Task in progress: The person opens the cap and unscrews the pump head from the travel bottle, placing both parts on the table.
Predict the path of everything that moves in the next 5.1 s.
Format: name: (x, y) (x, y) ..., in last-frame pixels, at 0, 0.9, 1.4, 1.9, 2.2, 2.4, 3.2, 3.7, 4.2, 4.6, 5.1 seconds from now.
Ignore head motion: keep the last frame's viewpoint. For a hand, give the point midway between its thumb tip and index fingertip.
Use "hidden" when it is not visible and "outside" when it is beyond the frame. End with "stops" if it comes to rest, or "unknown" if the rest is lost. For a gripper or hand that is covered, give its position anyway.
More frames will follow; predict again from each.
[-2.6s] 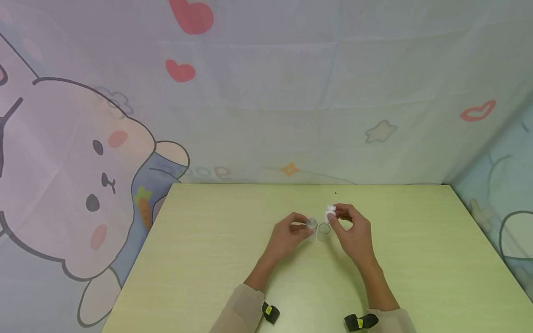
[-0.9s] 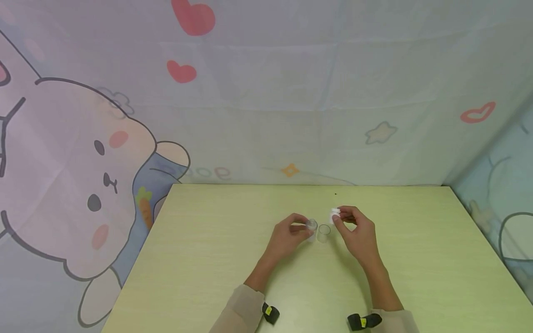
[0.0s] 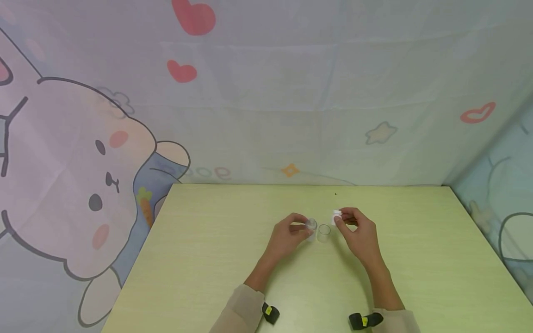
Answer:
white pump head: (336, 217) (337, 219) (337, 220) (338, 220) (338, 219) (339, 220) (339, 221) (339, 223) (338, 225) (338, 228) (337, 229)
right hand: (331, 212) (332, 213) (332, 214) (333, 213) (334, 214) (334, 214) (334, 215) (334, 217) (334, 220) (335, 223) (334, 225)

